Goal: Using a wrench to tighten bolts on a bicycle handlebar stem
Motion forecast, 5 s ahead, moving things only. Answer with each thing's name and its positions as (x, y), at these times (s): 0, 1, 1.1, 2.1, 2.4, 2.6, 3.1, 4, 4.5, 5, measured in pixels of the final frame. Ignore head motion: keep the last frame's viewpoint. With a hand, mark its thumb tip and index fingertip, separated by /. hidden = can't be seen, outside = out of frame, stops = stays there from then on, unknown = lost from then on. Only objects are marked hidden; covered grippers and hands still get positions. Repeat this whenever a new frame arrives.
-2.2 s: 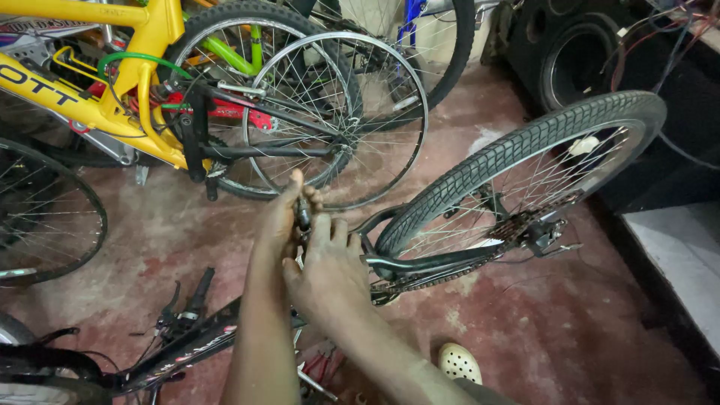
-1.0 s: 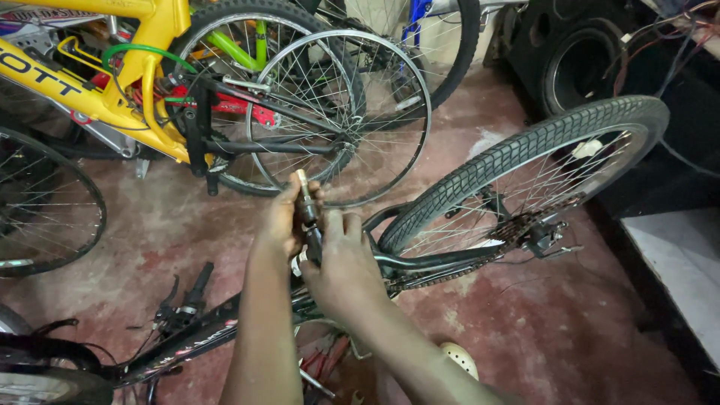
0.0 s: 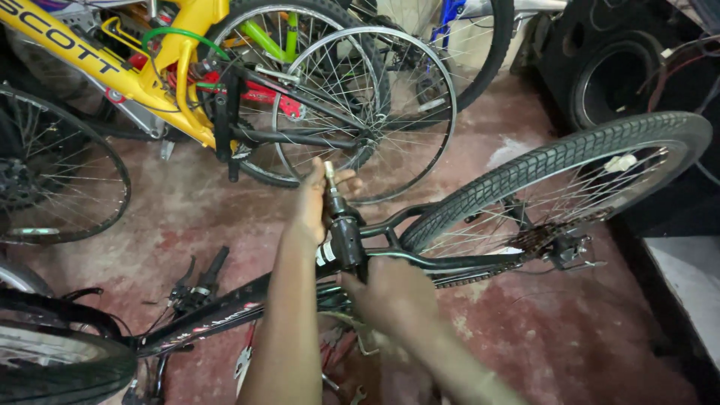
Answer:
black and silver crank puller tool: (333, 189) (347, 198) (351, 197) (354, 193) (348, 198) stops
left hand: (312, 158)/(349, 173) (364, 267)/(339, 237) (364, 267)/(341, 239) (361, 255)/(347, 234) (341, 254)/(334, 238) (344, 253)/(334, 237) (353, 256)/(337, 237) (347, 258)/(333, 235) stops
right hand: (343, 280)/(381, 296) (339, 175)/(328, 176) (343, 170)/(335, 178) (348, 166)/(342, 169) (341, 168)/(328, 173) (342, 170)/(330, 169) (339, 168)/(330, 170) (332, 173)/(320, 173) stops

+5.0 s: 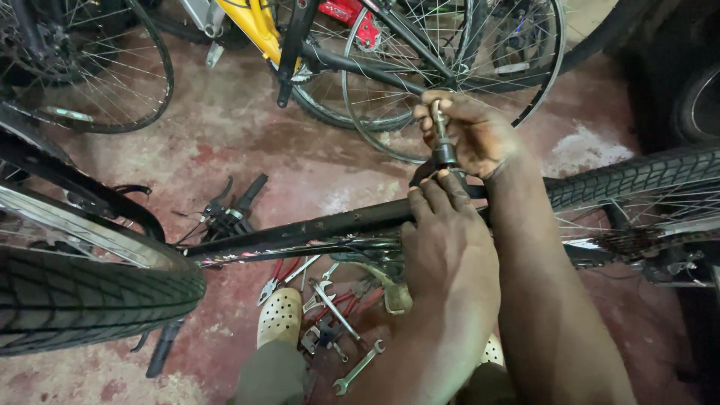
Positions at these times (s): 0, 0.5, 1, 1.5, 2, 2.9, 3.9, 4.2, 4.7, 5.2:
black crank arm: (423, 171) (423, 171) (419, 170) (415, 168) (398, 162) (498, 110) (495, 118) (480, 132) (458, 153) (407, 163)
black and silver crank puller tool: (441, 134) (440, 135) (441, 139) (437, 140) (436, 138) (433, 127) (433, 141) (436, 146) (432, 127) (463, 127)
left hand: (452, 202)/(443, 172) (455, 198)/(442, 174) (461, 176)/(434, 172) (413, 148)/(423, 165) (377, 125)/(354, 161) (441, 114)/(423, 113) (426, 100)/(433, 109) (434, 106)/(439, 111) (418, 96)/(429, 107) (378, 121)/(387, 128)
right hand: (443, 102)/(427, 95) (436, 99)/(425, 103) (435, 99)/(435, 104) (434, 96)/(434, 104) (432, 99)/(430, 102) (445, 78)/(441, 95) (532, 136)/(546, 56) (499, 182)/(484, 164) (436, 147)/(445, 153) (448, 136)/(440, 104)

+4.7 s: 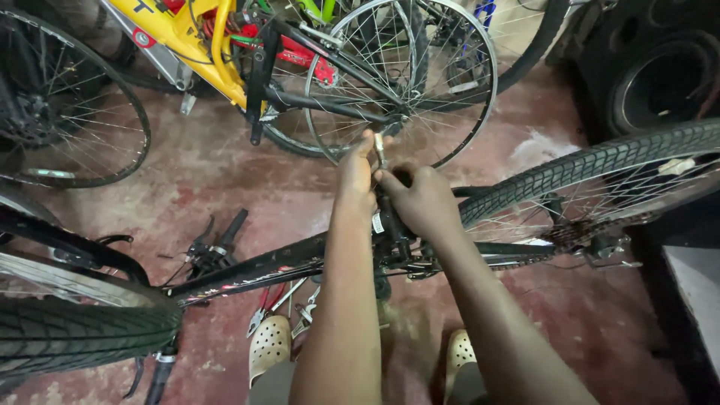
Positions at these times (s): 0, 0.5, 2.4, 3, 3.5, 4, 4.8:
black crank arm: (399, 178) (369, 187) (315, 148) (331, 155) (331, 161) (331, 160) (327, 150)
silver open-end wrench: hidden hidden hidden hidden (460, 136) (412, 140) (412, 133)
left hand: (365, 129)/(377, 137) (336, 154)/(347, 158) (315, 151)/(274, 113) (325, 145)/(285, 121) (320, 152)/(279, 132) (321, 153)/(277, 131) (332, 157)/(277, 127)
right hand: (374, 176)/(388, 179) (380, 167)/(373, 140) outside outside/(280, 394) (529, 149)/(512, 138) (448, 131)/(448, 133) (432, 124)/(437, 128)

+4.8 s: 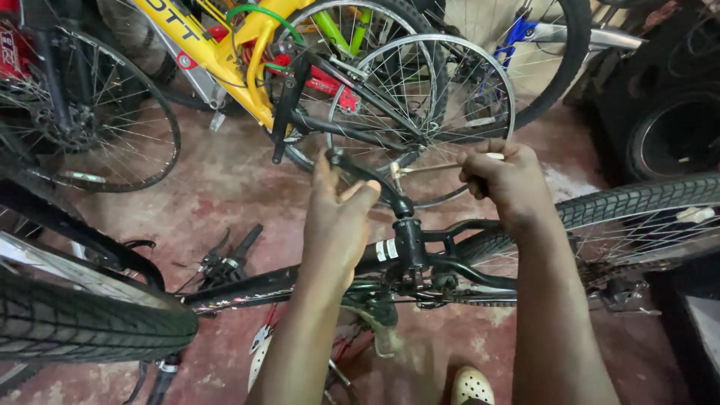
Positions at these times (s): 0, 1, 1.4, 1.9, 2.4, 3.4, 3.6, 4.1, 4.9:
black crank arm: (367, 178) (449, 168) (433, 206) (370, 224) (392, 217) (385, 220) (385, 223) (400, 218) (428, 189)
silver open-end wrench: (444, 166) (432, 150) (423, 153) (412, 155) (418, 151) (408, 150) (407, 153) (422, 148) (419, 141)
left hand: (373, 185)/(320, 153) (451, 219)/(433, 160) (474, 242)/(460, 224) (430, 203)/(437, 199) (352, 192)/(366, 193) (496, 219)/(457, 216) (478, 208)/(451, 215) (371, 187)/(382, 190) (489, 211)/(477, 181)
right hand: (465, 160)/(469, 164) (459, 122)/(452, 128) (439, 130)/(430, 136) (414, 133)/(417, 142) (427, 129)/(421, 132) (389, 108)/(409, 138) (389, 111)/(408, 141) (412, 111)/(420, 133) (408, 95)/(424, 128)

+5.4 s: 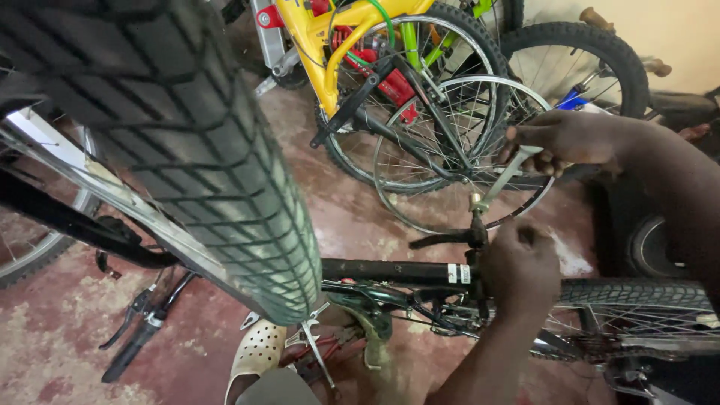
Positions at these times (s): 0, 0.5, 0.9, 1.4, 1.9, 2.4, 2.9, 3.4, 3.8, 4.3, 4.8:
black crank arm: (441, 239) (449, 240) (446, 232) (512, 245) (443, 244) (439, 239) (526, 234) (458, 240) (451, 242) (506, 248) (454, 249)
silver open-end wrench: (505, 177) (512, 178) (515, 188) (507, 188) (511, 185) (511, 185) (508, 189) (510, 187) (511, 185) (510, 187) (509, 191)
left hand: (535, 235)/(533, 231) (426, 206)/(435, 210) (404, 208)/(401, 224) (597, 315)/(603, 310) (421, 212)/(421, 215) (406, 206)/(412, 214) (612, 271)/(620, 228) (444, 216)/(428, 231) (430, 203)/(449, 211) (606, 333)/(610, 338) (546, 259)/(556, 251)
right hand: (509, 131)/(508, 166) (531, 144)/(518, 159) (540, 150)/(524, 179) (519, 146)/(509, 170) (522, 141)/(509, 171) (525, 147)/(514, 169) (524, 150)/(505, 169) (523, 143)/(504, 164) (524, 146)/(508, 173) (522, 141)/(508, 171) (518, 149)/(503, 176)

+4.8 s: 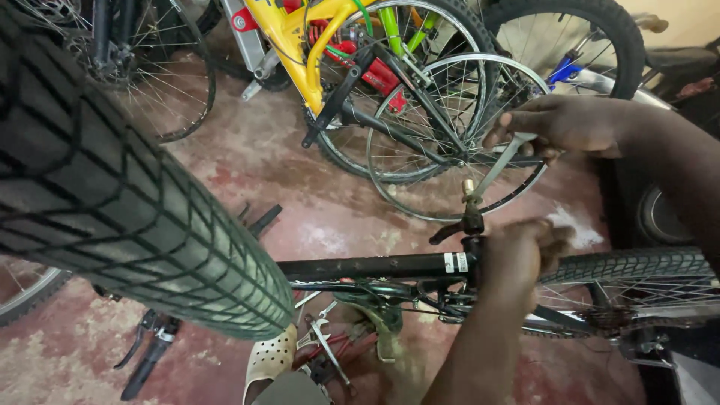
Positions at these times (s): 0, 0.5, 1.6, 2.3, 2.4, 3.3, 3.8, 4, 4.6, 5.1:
black crank arm: (448, 232) (444, 230) (529, 200) (437, 228) (442, 227) (462, 223) (446, 227) (445, 226) (499, 233) (455, 231)
silver open-end wrench: (498, 166) (502, 170) (512, 171) (508, 169) (511, 168) (508, 168) (509, 168) (512, 170) (505, 178) (515, 173)
left hand: (543, 233)/(553, 224) (420, 198)/(428, 198) (613, 307)/(608, 297) (413, 194)/(414, 195) (405, 196)/(408, 199) (433, 187)/(413, 184) (427, 199)/(440, 203) (409, 194)/(419, 196) (649, 299)/(664, 303) (449, 210)/(451, 220)
right hand: (503, 121)/(491, 151) (521, 122)/(517, 153) (543, 129)/(524, 153) (529, 129)/(507, 151) (529, 126)/(507, 153) (527, 125)/(509, 155) (529, 126)/(509, 156) (533, 128)/(516, 160) (531, 136)/(515, 162) (538, 135)/(518, 157)

